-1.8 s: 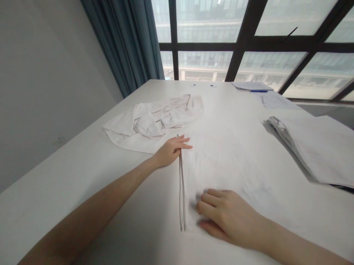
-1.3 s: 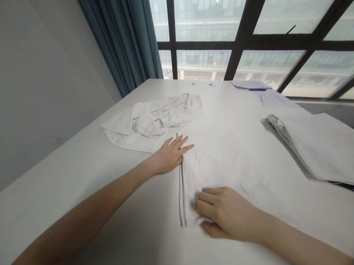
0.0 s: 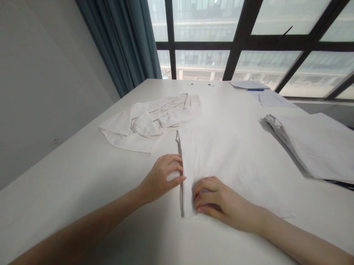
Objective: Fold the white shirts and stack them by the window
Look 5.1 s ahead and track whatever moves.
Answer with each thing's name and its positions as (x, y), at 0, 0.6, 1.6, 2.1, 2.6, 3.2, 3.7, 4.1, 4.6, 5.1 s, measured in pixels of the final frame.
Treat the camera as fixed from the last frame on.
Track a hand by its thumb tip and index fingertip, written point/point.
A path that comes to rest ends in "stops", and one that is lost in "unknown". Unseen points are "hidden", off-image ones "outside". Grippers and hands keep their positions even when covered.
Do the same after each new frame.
folded white shirt: (224, 169) (223, 172) (221, 173) (221, 174) (218, 178) (220, 178) (219, 178) (220, 172) stops
left hand: (184, 176)/(183, 175) (184, 178)/(185, 170) (183, 172)/(187, 171) (183, 169)/(185, 161) (179, 166)/(183, 163) (178, 169)/(185, 162) (178, 170)/(186, 157) (180, 177)/(185, 157) (179, 174)/(185, 158) (191, 152)/(193, 139)
right hand: (198, 210)/(195, 213) (243, 145)/(246, 152) (240, 144)/(241, 143) (241, 141)/(236, 145) (237, 143)/(236, 140) (232, 151)/(225, 143) (221, 172)/(212, 156) (209, 206)/(189, 198) (211, 218)/(191, 210) (212, 220)/(192, 213)

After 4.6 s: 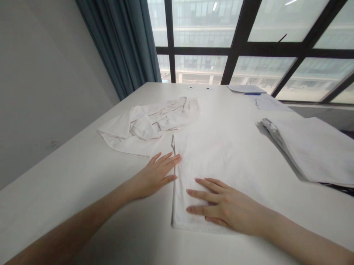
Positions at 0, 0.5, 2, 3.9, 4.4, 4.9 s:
folded white shirt: (217, 177) (222, 177) (221, 194) (334, 132) (341, 137) (350, 143)
left hand: (176, 177)/(182, 161) (188, 155)/(191, 141) (191, 159)/(189, 141) (189, 152)/(188, 140) stops
right hand: (206, 221)/(187, 212) (208, 222)/(188, 215) (223, 151)/(225, 138) (346, 122)/outside unknown

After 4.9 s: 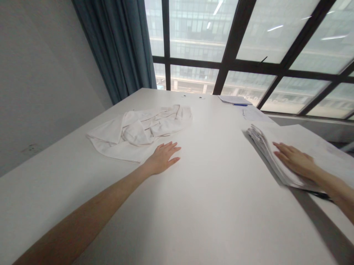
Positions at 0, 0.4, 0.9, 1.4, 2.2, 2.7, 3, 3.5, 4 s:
folded white shirt: (313, 152) (297, 155) stops
crumpled white shirt: (141, 131) (141, 131) (138, 129) (160, 157) (167, 160) (168, 160) (169, 159) (174, 160) (174, 160)
left hand: (179, 157)/(180, 149) (178, 157)/(180, 148) (153, 141)/(151, 137) (184, 171)/(192, 159) (161, 144)/(164, 138) (157, 142)/(164, 138) (155, 142)/(164, 137) (157, 142)/(164, 138) (155, 145)/(162, 138)
right hand: (276, 148)/(274, 142) (234, 146)/(232, 139) (206, 158)/(203, 152) (208, 157)/(203, 149) (200, 168)/(196, 168) (202, 165)/(201, 168) (231, 140)/(230, 145) (325, 127)/(307, 122) (213, 153)/(208, 146)

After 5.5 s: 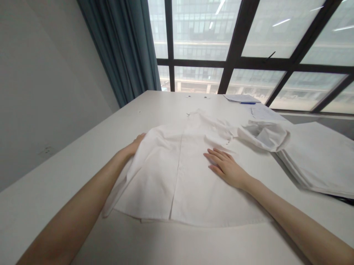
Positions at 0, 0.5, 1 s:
right hand: (210, 166)/(205, 155) (215, 162)/(209, 151) (220, 163)/(214, 152)

